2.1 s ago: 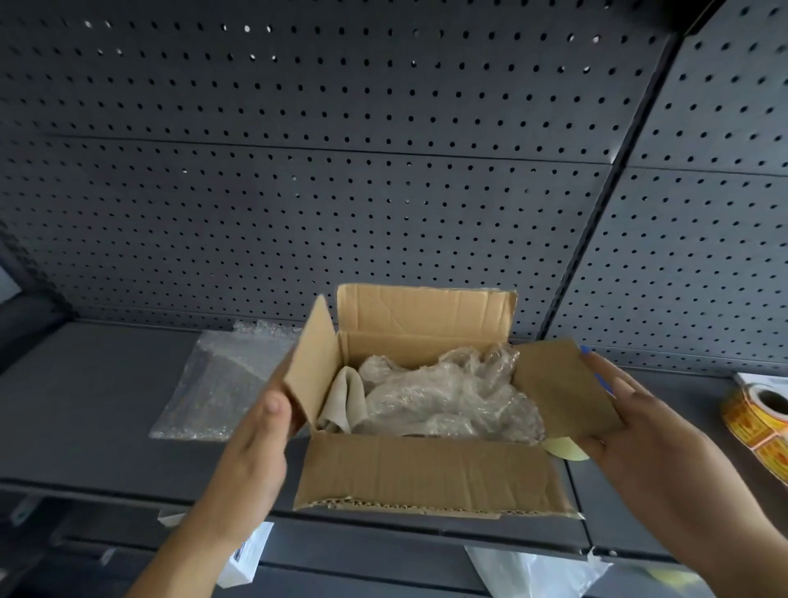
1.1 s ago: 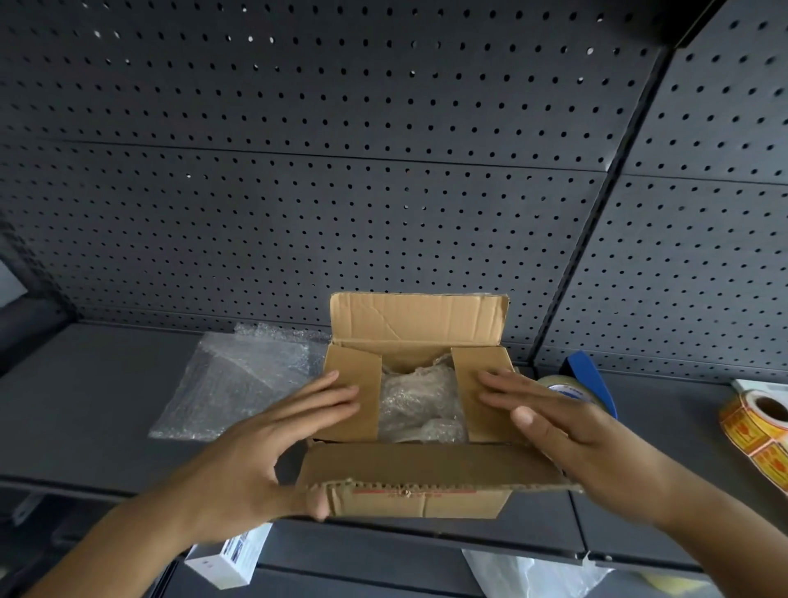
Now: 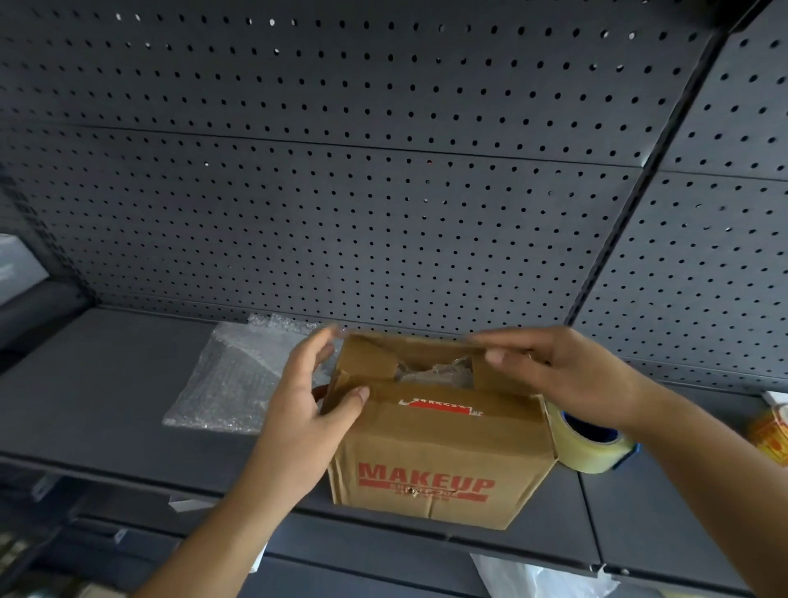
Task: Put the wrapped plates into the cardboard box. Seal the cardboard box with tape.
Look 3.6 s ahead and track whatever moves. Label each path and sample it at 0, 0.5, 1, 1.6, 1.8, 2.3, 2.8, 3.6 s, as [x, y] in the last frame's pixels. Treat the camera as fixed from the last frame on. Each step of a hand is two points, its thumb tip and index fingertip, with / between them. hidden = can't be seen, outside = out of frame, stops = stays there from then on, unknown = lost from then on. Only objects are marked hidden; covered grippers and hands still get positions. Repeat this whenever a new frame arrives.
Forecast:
blue tape dispenser with tape roll: [593, 440] [593, 440] [593, 440] [603, 427] [611, 430] [641, 351] [333, 327] [267, 372]
left hand: [364, 387]/[334, 317] [380, 397]/[400, 371] [424, 418]/[403, 376] [447, 466]/[400, 384] [452, 468]/[397, 383] [446, 451]/[395, 396] [443, 450]/[403, 368] [440, 455]/[397, 382]
right hand: [487, 354]/[462, 342] [480, 428]/[456, 369] [617, 390]/[636, 367] [614, 422]/[611, 427] [623, 427]/[624, 433] [665, 330]/[651, 287] [388, 294]/[339, 250] [341, 323]/[309, 333]

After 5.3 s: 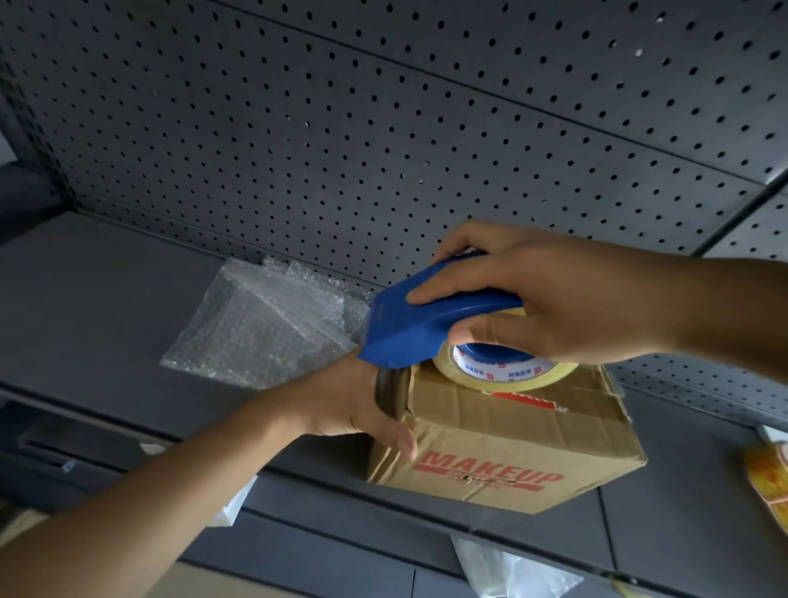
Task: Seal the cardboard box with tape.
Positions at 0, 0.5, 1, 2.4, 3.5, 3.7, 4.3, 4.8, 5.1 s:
cardboard MAKEUP box: hidden [498, 429] hidden hidden hidden [516, 419] [507, 421] [511, 420] [513, 418]
blue tape dispenser with tape roll: [474, 330] [472, 328] hidden hidden hidden [607, 361] [632, 370] [724, 386] [741, 401]
right hand: [454, 334]/[402, 300] [449, 340]/[394, 314] unknown

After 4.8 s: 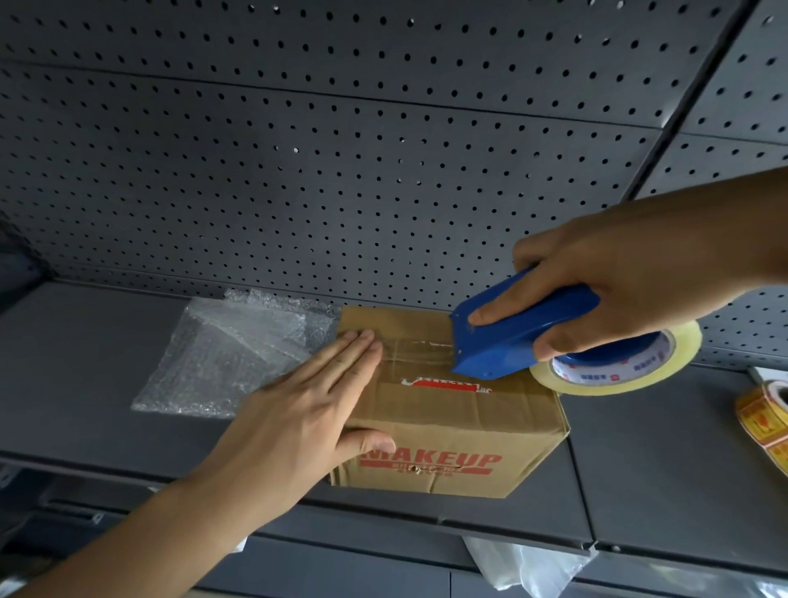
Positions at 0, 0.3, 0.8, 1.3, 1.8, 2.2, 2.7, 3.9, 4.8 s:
cardboard MAKEUP box: [440, 404] [443, 403] [444, 403] [447, 404] [457, 399] [462, 398] [462, 398] [466, 398] [456, 401]
blue tape dispenser with tape roll: [573, 339] [624, 351] [706, 369] [726, 373] outside [742, 397] [733, 403] [737, 410] [671, 420]
left hand: [392, 434]/[368, 348] [393, 433]/[369, 350] [437, 458]/[373, 352] [504, 455]/[477, 316] [508, 452]/[484, 315] [513, 455]/[492, 319] [566, 475]/[534, 326] [553, 457]/[559, 338] [558, 454]/[558, 337]

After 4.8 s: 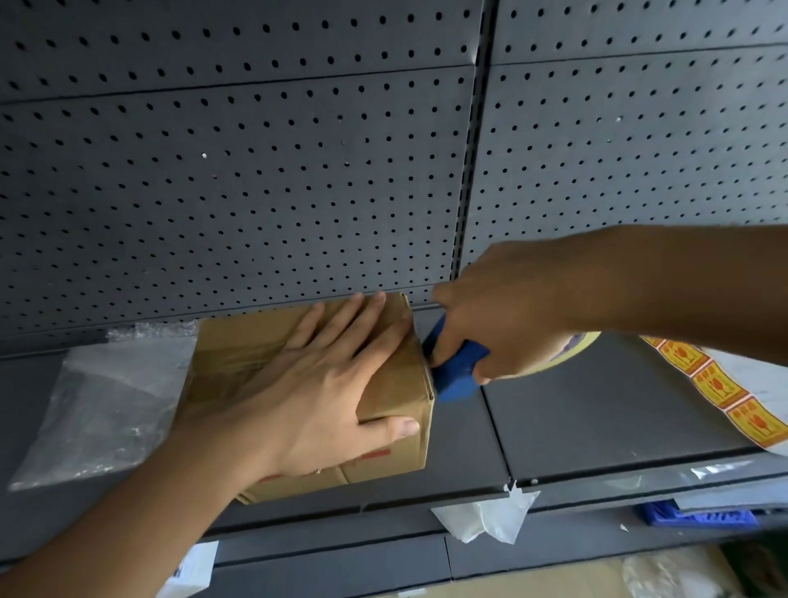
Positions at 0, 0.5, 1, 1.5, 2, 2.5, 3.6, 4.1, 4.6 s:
cardboard MAKEUP box: [310, 397] [294, 407] [302, 414] [303, 410] [296, 420] [288, 416] [310, 385] [315, 382] [309, 354]
blue tape dispenser with tape roll: [492, 360] [532, 310] [534, 337] [531, 341] stops
left hand: [418, 420]/[410, 301] [424, 424]/[416, 302] [443, 412]/[435, 344] [450, 406]/[412, 371] [411, 352]/[406, 281] [192, 454]/[219, 424] [263, 405]/[268, 400] [278, 417]/[270, 403] [284, 413]/[266, 391]
right hand: [464, 377]/[424, 374] [508, 277]/[480, 246] [550, 294]/[531, 284] [550, 297]/[536, 302] [559, 291]/[556, 270] [339, 305]/[331, 263] [335, 297]/[344, 274] [352, 288]/[349, 278] [338, 245]/[350, 263]

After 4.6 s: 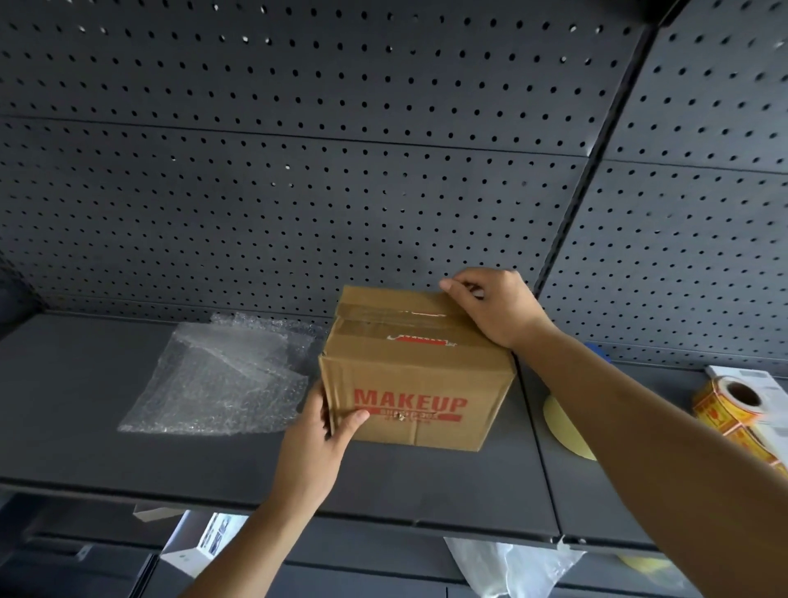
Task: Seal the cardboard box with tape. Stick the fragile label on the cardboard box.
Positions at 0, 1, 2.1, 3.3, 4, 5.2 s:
cardboard MAKEUP box: [416, 366] [418, 358] [410, 402] [412, 396] stops
roll of orange fragile labels: [729, 406] [729, 406] [729, 406] [747, 410] [655, 411] [546, 429]
left hand: [366, 415]/[349, 392] [371, 381]/[359, 378] [354, 365]/[337, 376] [572, 444]/[592, 433] [538, 436]/[548, 427] [532, 438]/[544, 434]
right hand: [444, 281]/[447, 297] [482, 387]/[507, 331] [495, 355]/[488, 375] [722, 419]/[743, 403] [645, 432]/[645, 420] [610, 538]/[611, 548]

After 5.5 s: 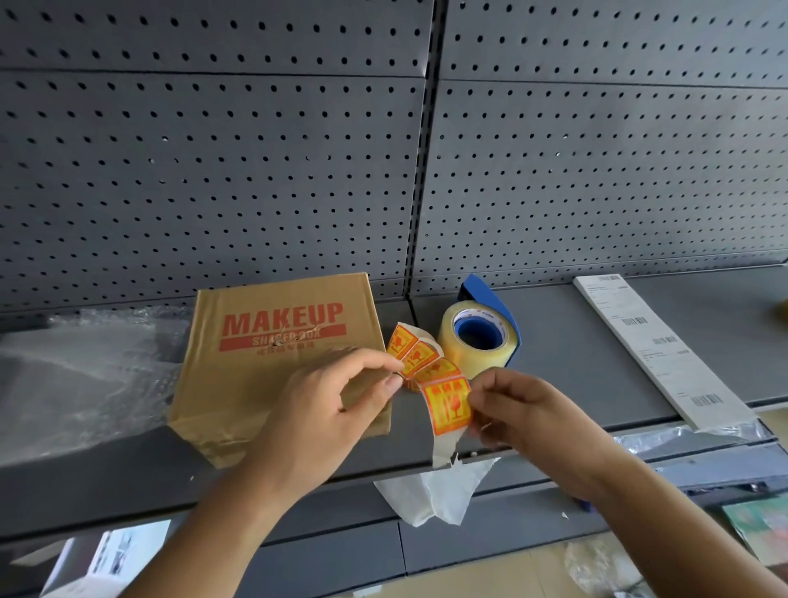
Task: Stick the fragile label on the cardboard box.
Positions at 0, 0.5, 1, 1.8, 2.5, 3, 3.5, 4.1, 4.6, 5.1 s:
roll of orange fragile labels: [416, 354] [408, 332] [404, 336] [412, 362] [392, 366] stops
single fragile label: [448, 403] [411, 352] [413, 359] [433, 330] [400, 291] [321, 342] [313, 348] [357, 355] [363, 359] [363, 362]
left hand: [396, 377]/[403, 372] [396, 373]/[400, 375] [387, 371]/[402, 374] [379, 370]/[399, 365] [342, 326]/[370, 344] [302, 354]/[318, 361] [291, 353]/[299, 367] [348, 345]/[333, 365] [354, 347]/[338, 362] [358, 350]/[330, 372]
right hand: [474, 399]/[469, 410] [432, 352]/[429, 359] [396, 367]/[403, 350] [459, 315]/[452, 323] [428, 285]/[423, 297] [332, 350]/[330, 334] [332, 335]/[327, 354] [367, 338]/[377, 356] [369, 344]/[382, 356] [368, 353]/[389, 353]

